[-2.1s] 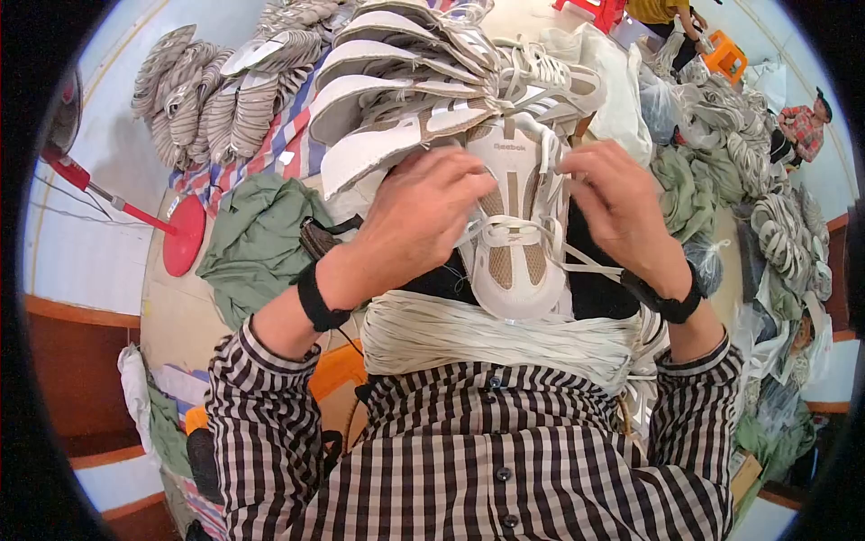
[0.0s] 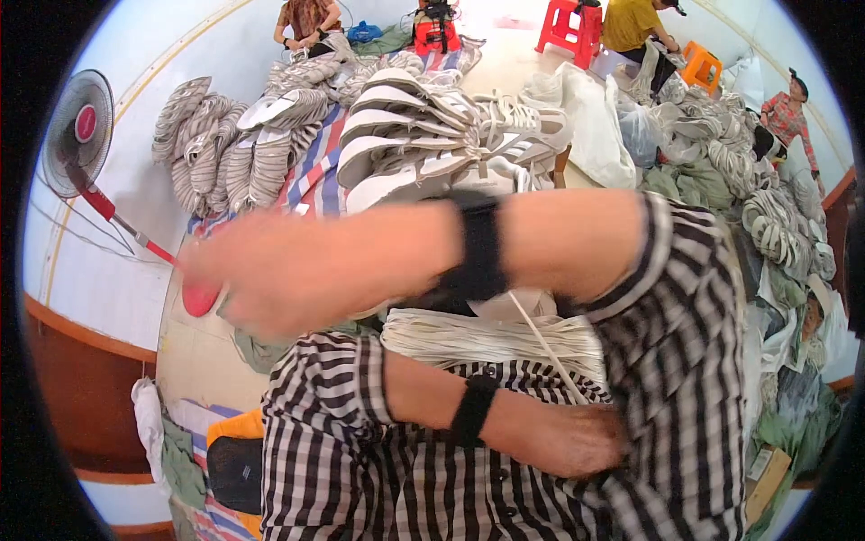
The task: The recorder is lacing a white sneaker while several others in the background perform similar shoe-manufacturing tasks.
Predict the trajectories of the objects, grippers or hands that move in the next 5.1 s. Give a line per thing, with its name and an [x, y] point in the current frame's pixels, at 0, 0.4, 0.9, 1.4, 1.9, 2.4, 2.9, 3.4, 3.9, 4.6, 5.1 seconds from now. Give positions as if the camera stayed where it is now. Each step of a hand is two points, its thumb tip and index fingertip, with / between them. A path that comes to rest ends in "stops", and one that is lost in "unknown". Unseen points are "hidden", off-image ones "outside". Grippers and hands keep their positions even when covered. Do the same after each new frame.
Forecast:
white shoelace: [538, 335] [517, 279] [499, 237] [502, 241] [492, 243] [491, 244] [479, 244] [480, 243] [489, 241] stops
white and beige sneaker upper: [511, 295] [511, 295] [511, 295] [511, 295] [511, 295] [511, 295] [511, 295] [486, 239] [492, 245] stops
left hand: [576, 463]/[590, 457] [788, 129]/[787, 118] [475, 242]/[476, 227] [473, 232]/[473, 225] [460, 231]/[458, 224] [378, 256]/[373, 261] [252, 253]/[252, 247] [454, 271]/[452, 256] [467, 239]/[465, 235] [454, 249]/[446, 249] [463, 247]/[453, 243]
right hand: [241, 310]/[220, 302] [541, 263]/[540, 254] [534, 253]/[534, 252] [528, 252]/[533, 248] [530, 246]/[534, 246] [579, 215]/[577, 223] [530, 223]/[522, 219] [508, 231]/[509, 220] [514, 215]/[515, 214] [611, 194]/[605, 185] [749, 190]/[745, 178]

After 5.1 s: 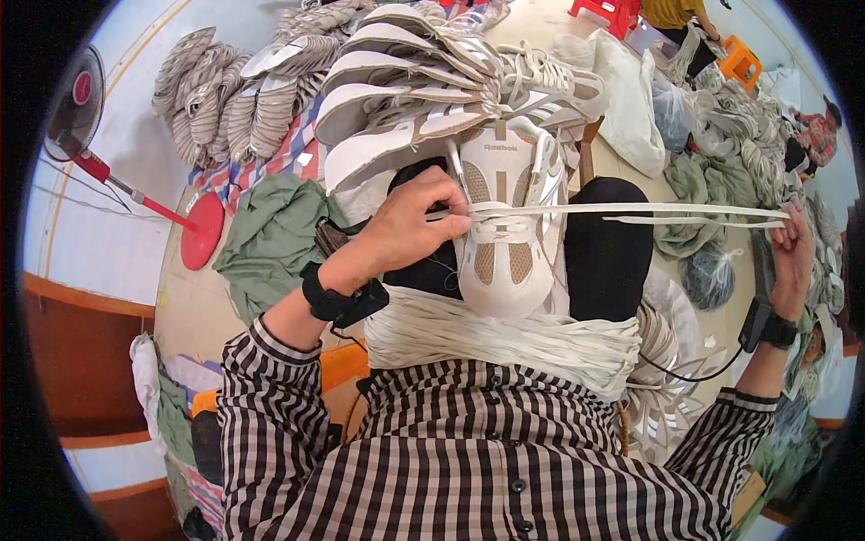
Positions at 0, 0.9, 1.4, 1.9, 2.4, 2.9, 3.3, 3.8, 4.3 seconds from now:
white shoelace: [504, 216] [499, 217] [506, 214] [508, 215] [508, 215] [508, 217] [474, 218] [491, 218] [500, 218]
left hand: [466, 224]/[455, 217] [445, 228]/[446, 209] [362, 216]/[364, 209] [335, 224]/[334, 225] [282, 223]/[284, 215] [263, 214]/[264, 210] [181, 267]/[183, 268] [174, 288]/[177, 286] [171, 301]/[172, 298]
right hand: [790, 208]/[786, 192] [652, 194]/[651, 176] [610, 207]/[605, 196] [679, 201]/[678, 197] [765, 247]/[765, 236] [795, 251]/[796, 245] [817, 285]/[818, 280] [775, 238]/[776, 221] [552, 204]/[547, 192]

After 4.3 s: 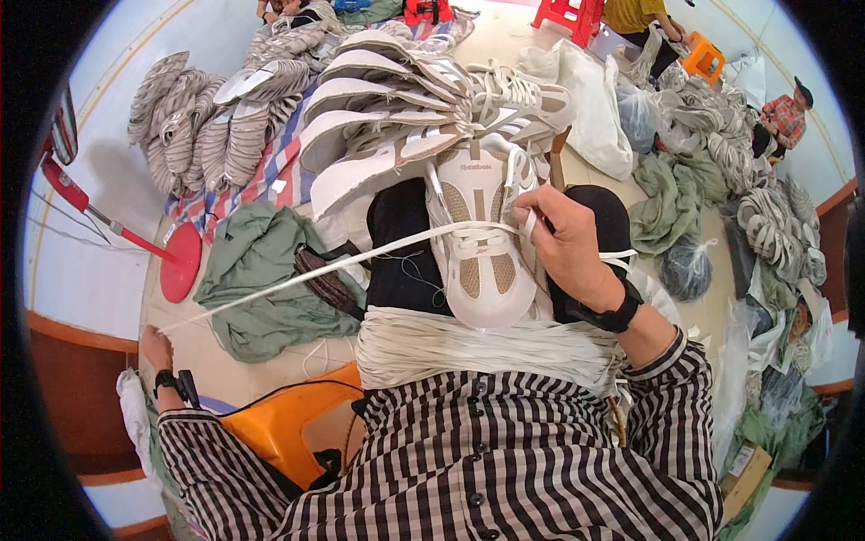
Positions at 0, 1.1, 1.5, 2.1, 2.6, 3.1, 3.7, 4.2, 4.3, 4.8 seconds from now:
white shoelace: [476, 233] [479, 236] [481, 236] [484, 235] [481, 236] [485, 239] [481, 237] [485, 231] [471, 246] [546, 370]
left hand: [154, 335]/[155, 333] [429, 227]/[431, 225] [439, 229]/[439, 226] [448, 218]/[452, 206] [438, 219]/[465, 203] [441, 229]/[443, 222] [445, 222]/[440, 220] [488, 280]/[496, 263] [510, 343]/[524, 322] [580, 471]/[595, 468]
right hand: [527, 215]/[522, 203] [531, 232]/[526, 222] [536, 213]/[525, 207] [537, 214]/[527, 207] [516, 200]/[508, 182] [527, 227]/[515, 212] [502, 206]/[505, 204] [478, 177]/[482, 176] [462, 188]/[467, 184] [160, 402]/[135, 380]

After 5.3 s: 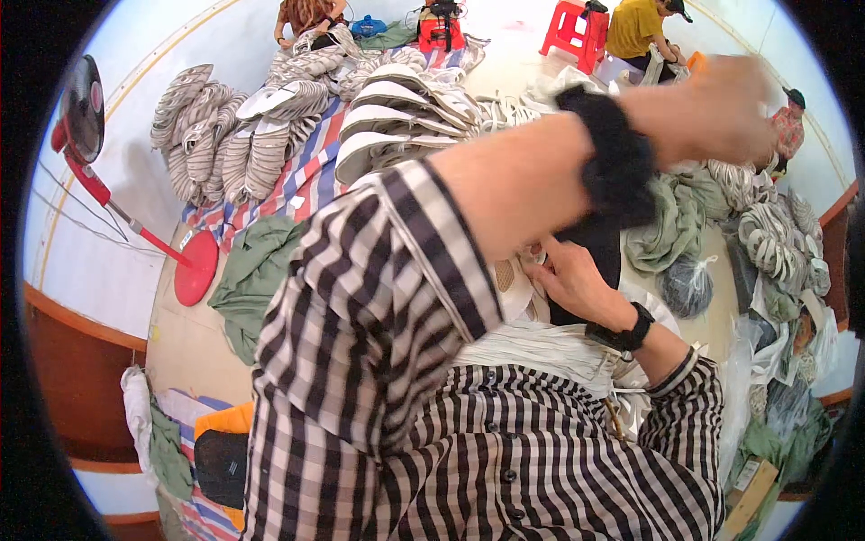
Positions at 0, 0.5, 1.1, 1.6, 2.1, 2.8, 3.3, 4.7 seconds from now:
white shoelace: [530, 254] [498, 238] [495, 236] [485, 238] [484, 237] [496, 234] stops
white and beige sneaker upper: [520, 270] [497, 242] stops
left hand: [762, 149]/[762, 129] [459, 238]/[459, 223] [426, 226]/[429, 226] [278, 251]/[279, 249] [323, 247]/[325, 236] [464, 227]/[462, 229] [462, 247]/[468, 229] [349, 234]/[351, 227]
right hand: [533, 270]/[533, 253] [577, 249]/[572, 255] [611, 209]/[594, 225] [537, 227]/[535, 246] [526, 228]/[524, 216] [529, 216]/[525, 210] [702, 210]/[699, 203] [644, 195]/[637, 185]

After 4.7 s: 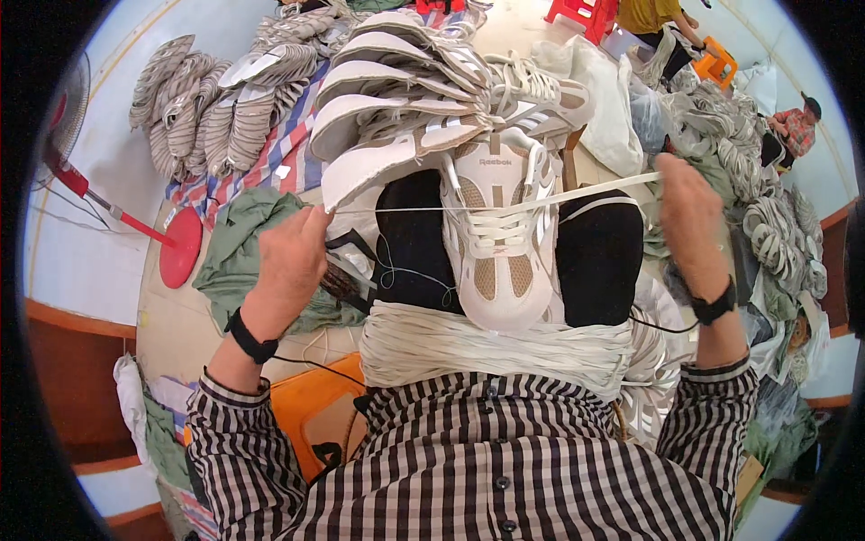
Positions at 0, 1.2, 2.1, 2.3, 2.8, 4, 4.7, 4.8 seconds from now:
left hand: [324, 224]/[326, 216] [254, 226]/[252, 215] [181, 288]/[182, 287] [182, 292]/[182, 289] [192, 288]/[193, 285] [431, 264]/[441, 257] [462, 356]/[477, 359] [440, 311]/[454, 309]
right hand: [669, 182]/[662, 170] [797, 288]/[796, 281] [540, 207]/[545, 201] stops

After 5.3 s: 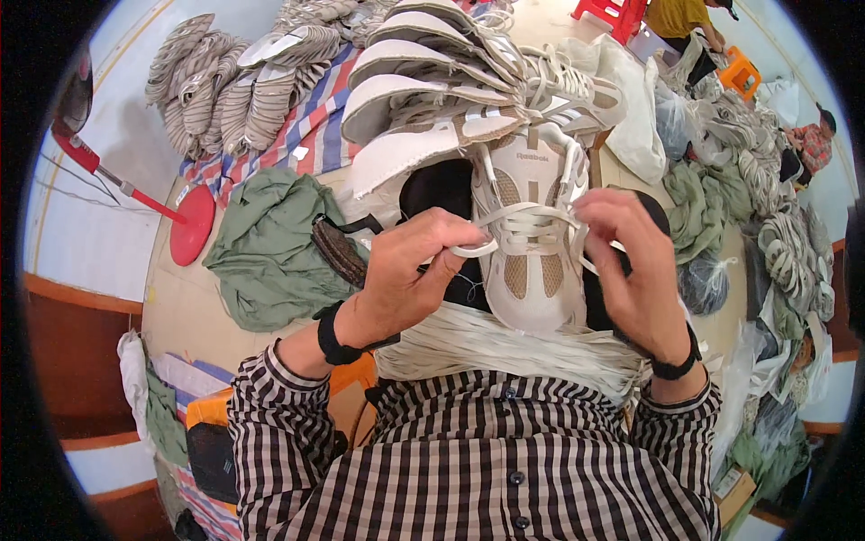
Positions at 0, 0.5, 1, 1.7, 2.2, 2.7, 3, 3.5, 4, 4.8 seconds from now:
left hand: [464, 247]/[481, 235] [459, 233]/[471, 222] [481, 211]/[484, 196] [489, 193]/[498, 185] [493, 213]/[519, 192] [495, 212]/[504, 206] [461, 205]/[477, 205] [468, 210]/[482, 210] [472, 211]/[485, 209] [476, 215]/[486, 211]
right hand: [595, 237]/[581, 210] [506, 334]/[493, 308] [520, 324]/[504, 295] [521, 311]/[510, 289] [594, 201]/[585, 180] [584, 207]/[569, 197] [551, 208]/[542, 194] [553, 214]/[547, 203] [540, 208]/[537, 200] [523, 170]/[534, 175]

